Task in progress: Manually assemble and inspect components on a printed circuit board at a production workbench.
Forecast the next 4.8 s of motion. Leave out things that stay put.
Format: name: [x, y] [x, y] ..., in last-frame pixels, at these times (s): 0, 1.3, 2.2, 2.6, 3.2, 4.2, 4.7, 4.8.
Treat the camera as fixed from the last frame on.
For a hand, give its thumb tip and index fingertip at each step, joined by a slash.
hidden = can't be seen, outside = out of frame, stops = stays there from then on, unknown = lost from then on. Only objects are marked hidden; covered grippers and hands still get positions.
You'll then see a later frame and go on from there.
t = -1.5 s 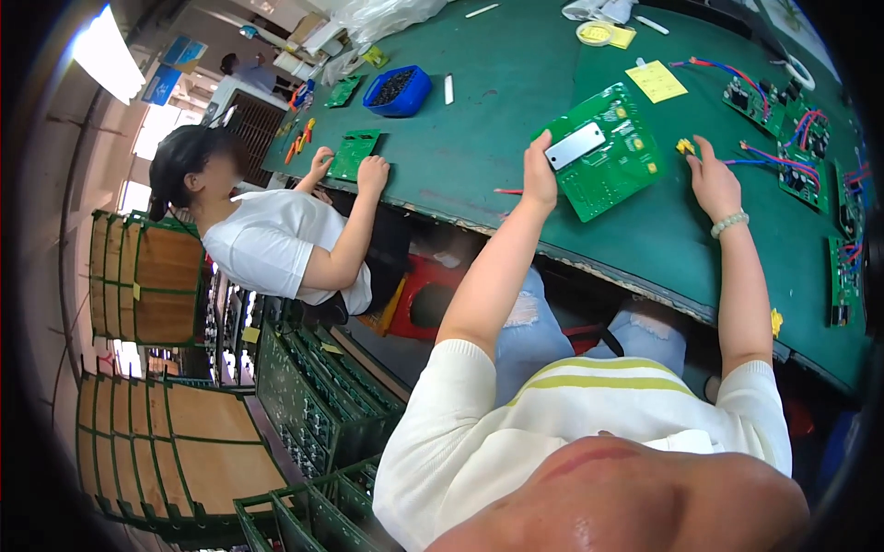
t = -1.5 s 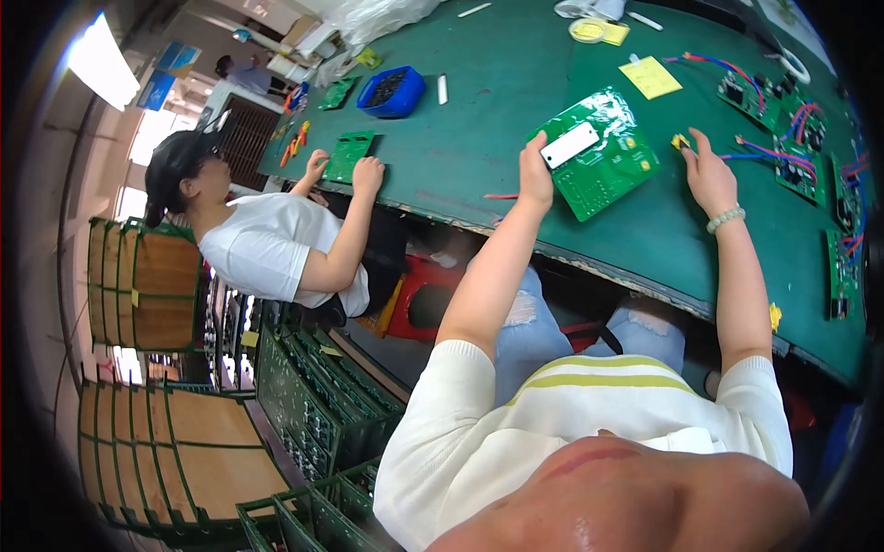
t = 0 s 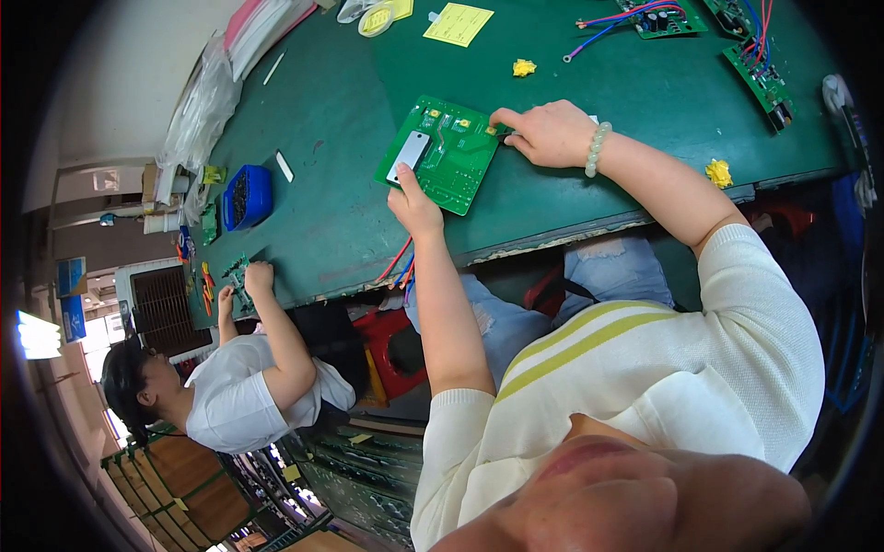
large green circuit board with red and blue wires: [439, 153] [443, 156] [455, 162] [453, 164] [457, 160] [424, 158] [501, 149] [494, 156]
white-handled blade tool: [500, 131] [482, 125] [470, 115] [470, 124] [467, 114] [488, 112] [501, 111] [495, 117]
left hand: [401, 166]/[417, 160] [410, 171]/[422, 164] [419, 175]/[433, 169] [420, 176]/[433, 172] [427, 176]/[433, 165] [426, 171]/[408, 161] [487, 183]/[475, 141] [484, 192]/[468, 142]
right hand: [515, 141]/[507, 127] [492, 134]/[482, 122] [482, 115]/[472, 103] [476, 129]/[468, 115] [478, 115]/[467, 109] [525, 64]/[529, 42] [500, 110]/[494, 104] [497, 120]/[494, 114]

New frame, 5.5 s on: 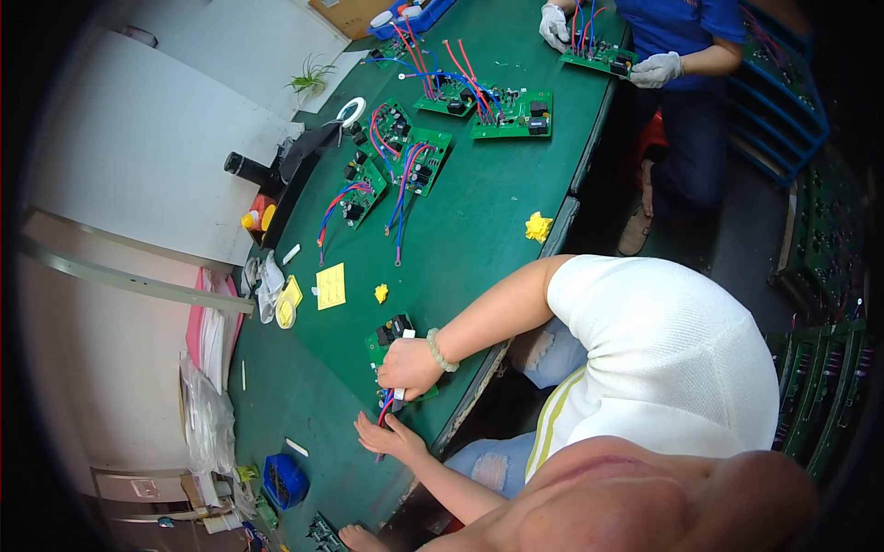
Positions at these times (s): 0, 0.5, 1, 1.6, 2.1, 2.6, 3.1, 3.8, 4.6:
large green circuit board with red and blue wires: [399, 359] [420, 254] [492, 170] [490, 147] stops
white-handled blade tool: [399, 392] [402, 289] [466, 181] [459, 149] [475, 157] [388, 408] [379, 373] [380, 366] [382, 360]
left hand: [390, 415]/[362, 414] [381, 412]/[353, 419] [388, 411]/[377, 413] [387, 411]/[378, 413] [388, 411]/[379, 412] [388, 409]/[377, 410] [385, 416]/[380, 418] [440, 515]/[460, 481] outside/[494, 538]
right hand: [406, 399]/[400, 382] [411, 290]/[411, 271] [472, 187]/[477, 175] [467, 159]/[471, 146] [475, 167]/[475, 148] [391, 389]/[364, 403] [390, 364]/[386, 365] [390, 359]/[386, 360] [388, 357]/[382, 358]

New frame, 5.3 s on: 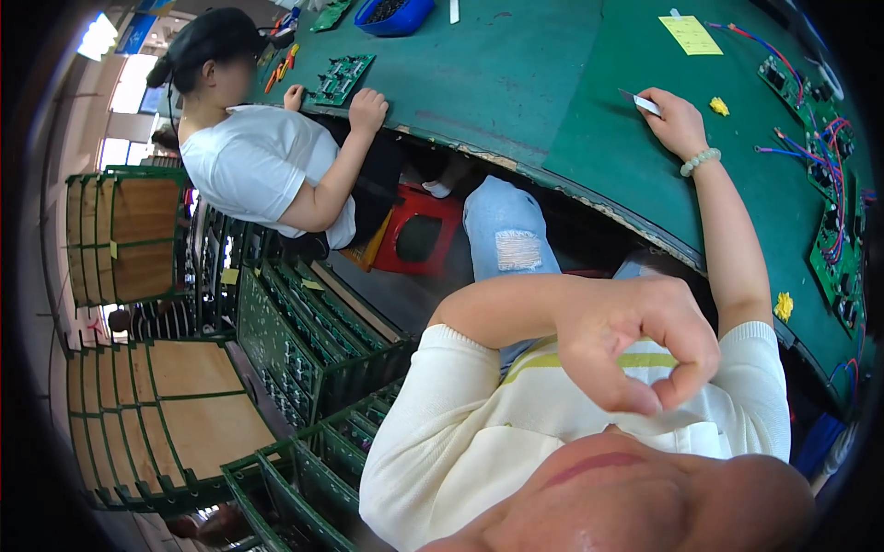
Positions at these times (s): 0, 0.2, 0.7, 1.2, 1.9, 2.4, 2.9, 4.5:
white-handled blade tool: [644, 103] [648, 106] [672, 96] [677, 88] [673, 93] hidden hidden hidden
left hand: [639, 410]/[634, 395] [597, 303]/[603, 310] [377, 330]/[376, 329] [331, 511]/[326, 528] outside [308, 528]/[295, 539] [300, 531]/[301, 534] [294, 500]/[297, 511]
right hand: [647, 108]/[645, 102] [648, 110]/[644, 101] [663, 96]/[661, 87] [660, 85]/[657, 77] [661, 91]/[658, 85] unknown

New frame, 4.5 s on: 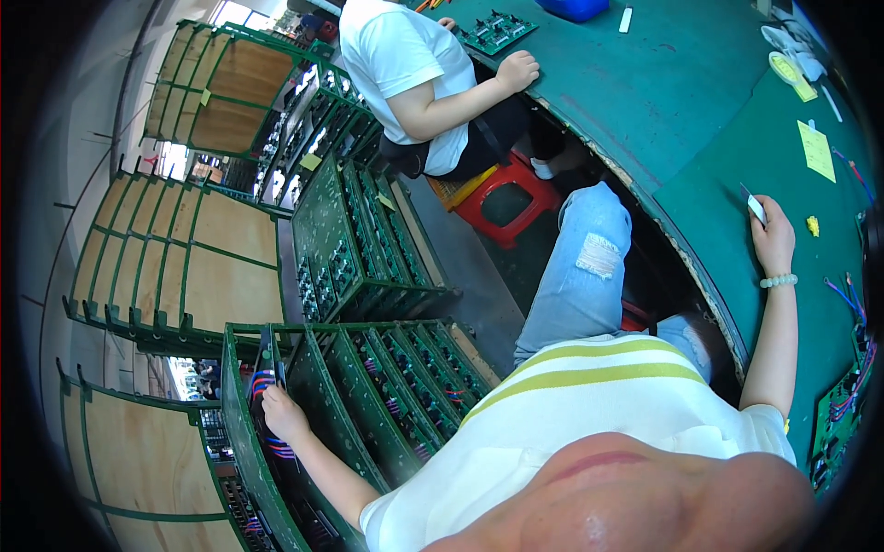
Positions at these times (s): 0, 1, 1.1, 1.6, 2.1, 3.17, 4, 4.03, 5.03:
white-handled blade tool: hidden [826, 220] [828, 222] [806, 204] [814, 209] stops
large green circuit board with red and blue wires: [275, 370] [765, 204] [777, 196] [741, 175] [741, 175] [741, 167] stops
small green circuit board with red and blue wires: [262, 375] [698, 117] [709, 120] [694, 83] [692, 75] stops
left hand: [281, 384]/[278, 395] [721, 167]/[716, 166] [734, 169]/[731, 166] [692, 136]/[706, 132] [728, 135]/[721, 109] [520, 85]/[525, 84] [553, 432]/[625, 462] [539, 497]/outside [702, 184]/[709, 166]

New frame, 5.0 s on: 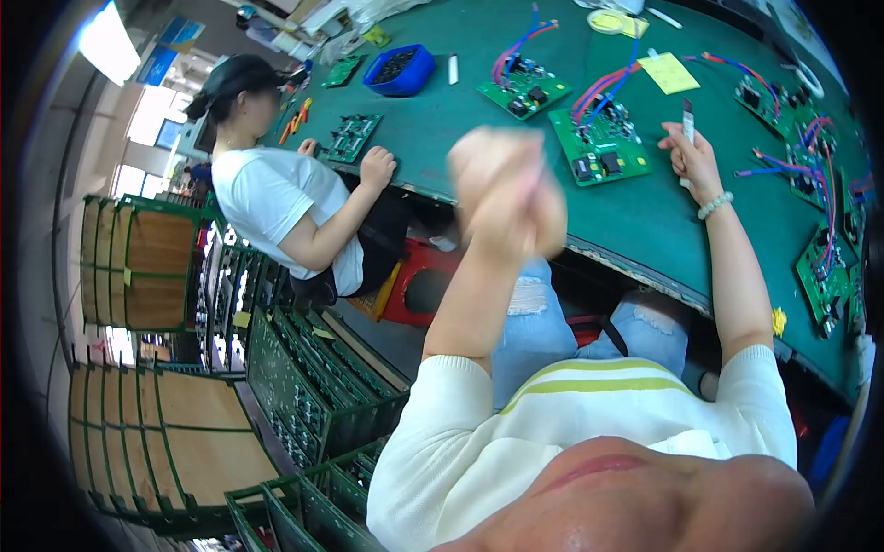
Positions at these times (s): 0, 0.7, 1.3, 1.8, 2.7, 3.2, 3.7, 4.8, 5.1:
white-handled blade tool: [688, 127] [655, 161] [660, 170] [654, 148] [635, 174] [632, 166] [688, 137] [609, 171] [607, 171]
left hand: [542, 191]/[530, 175] [589, 123]/[568, 103] [588, 132]/[566, 120] [585, 135]/[565, 121] [586, 136]/[568, 120] [587, 135]/[569, 120] [580, 123]/[553, 117] stops
right hand: [673, 128]/[664, 128] [658, 166]/[660, 153] [657, 172]/[659, 156] [655, 152]/[649, 142] [643, 184]/[634, 170] [640, 170]/[631, 157] [687, 148]/[686, 131] [619, 187]/[617, 164] [619, 187]/[618, 175]

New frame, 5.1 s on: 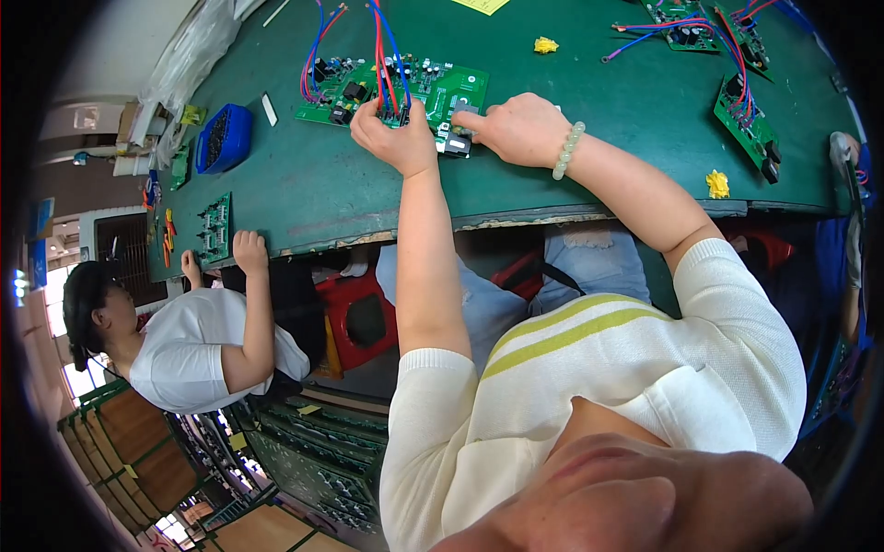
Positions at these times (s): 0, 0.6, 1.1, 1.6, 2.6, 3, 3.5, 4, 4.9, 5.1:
white-handled blade tool: [463, 130] [462, 133] [466, 135] [462, 139] [467, 148] [470, 147] [524, 41] [553, 50] [523, 40] [513, 45]
large green circuit board with red and blue wires: [439, 106] [436, 105] [437, 109] [439, 108] [439, 109] [441, 106] [439, 108] [441, 108] [464, 103] [459, 102]
left hand: [413, 102]/[380, 101] [408, 101]/[379, 106] [410, 99]/[382, 104] [410, 101]/[381, 105] [412, 105]/[381, 103] [414, 107]/[383, 104] [415, 100]/[384, 103] [412, 97]/[383, 104] [465, 150]/[421, 112] [468, 151]/[450, 99]
right hand: [484, 140]/[477, 128] [482, 138]/[461, 129] [486, 139]/[469, 128] [480, 149]/[469, 136] [491, 150]/[464, 133] [496, 147]/[464, 131] [540, 59]/[526, 41] [559, 57]/[554, 40] [526, 50]/[532, 34] [519, 53]/[524, 41]

